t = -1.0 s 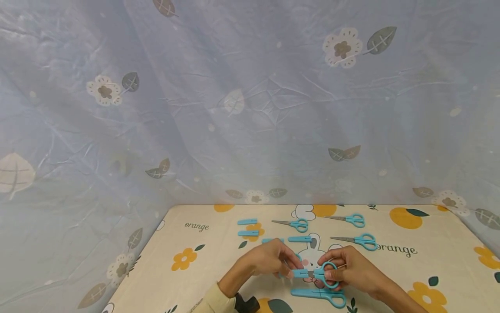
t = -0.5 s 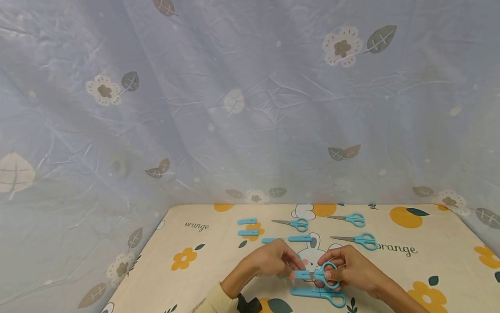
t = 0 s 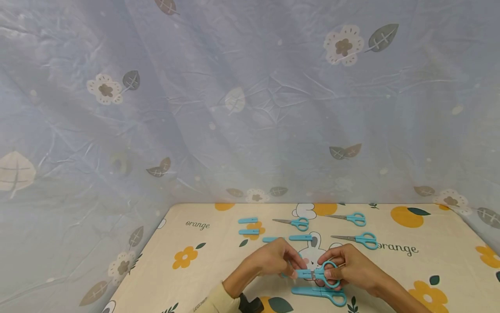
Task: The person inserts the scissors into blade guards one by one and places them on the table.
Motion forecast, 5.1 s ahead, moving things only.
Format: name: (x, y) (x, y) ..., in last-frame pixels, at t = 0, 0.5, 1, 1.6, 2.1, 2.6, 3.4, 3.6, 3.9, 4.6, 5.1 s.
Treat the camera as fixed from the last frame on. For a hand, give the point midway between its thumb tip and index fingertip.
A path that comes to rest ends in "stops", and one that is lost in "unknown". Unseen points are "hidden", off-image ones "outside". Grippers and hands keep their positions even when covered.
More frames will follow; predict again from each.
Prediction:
blue-handled scissors: (319, 273) (319, 273) (318, 272) (317, 270) (316, 270) (316, 269) (327, 265) (330, 266) (338, 270) (347, 273) (348, 274)
blue blade guard: (303, 274) (305, 273) (305, 273) (304, 271) (305, 270) (306, 268) (316, 265) (319, 266) (327, 269) (332, 272) (336, 274)
left hand: (299, 272) (301, 272) (301, 271) (302, 270) (304, 270) (304, 267) (313, 263) (315, 264) (322, 268) (328, 270) (333, 271)
right hand: (319, 267) (319, 267) (317, 266) (317, 265) (315, 264) (315, 264) (329, 258) (333, 259) (340, 262) (348, 264) (351, 264)

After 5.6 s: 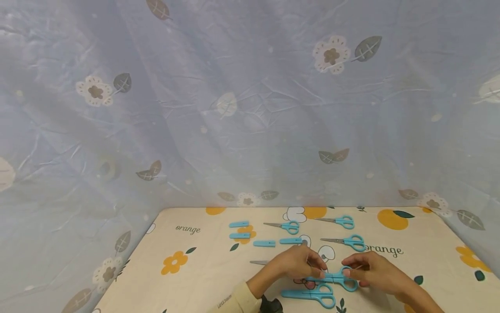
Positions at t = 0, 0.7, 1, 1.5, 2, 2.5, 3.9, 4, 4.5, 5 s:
left hand: (323, 273) (322, 272) (323, 272) (322, 270) (315, 261) (293, 245) (241, 225) stops
right hand: (341, 266) (343, 265) (343, 264) (344, 260) (346, 260) (350, 256) (358, 242) (358, 242) (355, 239) (352, 237)

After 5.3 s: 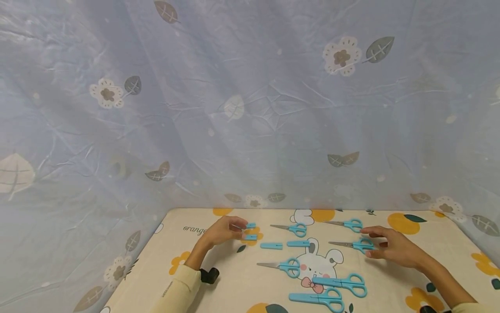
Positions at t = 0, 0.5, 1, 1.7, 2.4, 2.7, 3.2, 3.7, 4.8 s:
blue-handled scissors: (355, 245) (355, 245) (355, 245) (356, 246) (358, 247) (358, 248) (361, 249) (360, 254) (348, 267)
blue blade guard: (248, 237) (248, 237) (248, 237) (248, 238) (248, 240) (248, 241) (249, 238) (251, 242) (259, 251)
left hand: (246, 229) (247, 233) (248, 236) (246, 238) (244, 240) (243, 241) (244, 239) (248, 242) (255, 250)
right hand: (361, 241) (360, 242) (357, 245) (356, 244) (359, 249) (359, 249) (363, 245) (363, 248) (350, 261)

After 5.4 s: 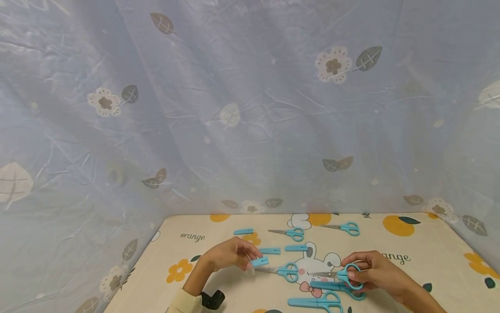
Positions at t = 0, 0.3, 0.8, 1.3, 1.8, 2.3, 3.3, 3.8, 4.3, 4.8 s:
blue-handled scissors: (341, 275) (338, 275) (335, 276) (331, 279) (327, 282) (321, 280) (317, 283) (316, 287) stops
blue blade guard: (259, 262) (262, 264) (263, 265) (266, 268) (272, 272) (274, 275) (281, 284) (285, 288) (287, 288) (290, 288)
left hand: (256, 262) (258, 263) (260, 264) (263, 267) (266, 271) (270, 274) (276, 283) (279, 286) (283, 286) (285, 286)
right hand: (342, 268) (340, 269) (338, 271) (334, 272) (328, 275) (322, 274) (319, 277) (317, 281) stops

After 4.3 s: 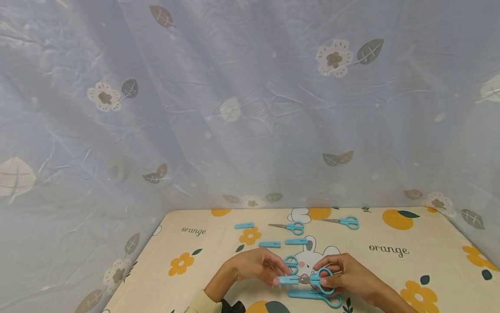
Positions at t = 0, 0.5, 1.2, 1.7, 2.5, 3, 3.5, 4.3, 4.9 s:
blue blade guard: (287, 280) (290, 280) (291, 280) (294, 280) (297, 283) (297, 281) (298, 282) (297, 278) (298, 278)
left hand: (283, 278) (285, 278) (286, 279) (289, 278) (294, 281) (293, 279) (295, 281) (294, 276) (295, 276)

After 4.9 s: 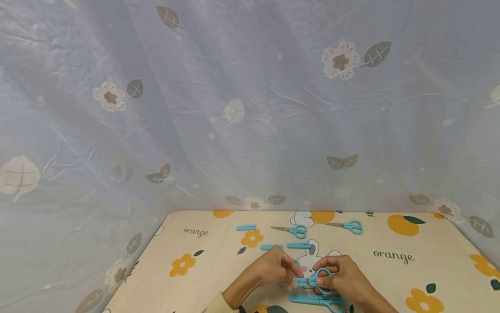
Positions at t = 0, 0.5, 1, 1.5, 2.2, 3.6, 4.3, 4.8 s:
blue-handled scissors: (313, 282) (313, 282) (312, 281) (312, 275) (325, 255) (336, 263) stops
blue blade guard: (300, 283) (301, 282) (302, 280) (303, 275) (315, 255) (322, 262) stops
left hand: (297, 280) (298, 280) (300, 279) (302, 273) (311, 253) (317, 259) (320, 260) (317, 255)
right hand: (314, 276) (313, 276) (312, 274) (311, 269) (328, 247) (341, 253) (346, 251) (346, 247)

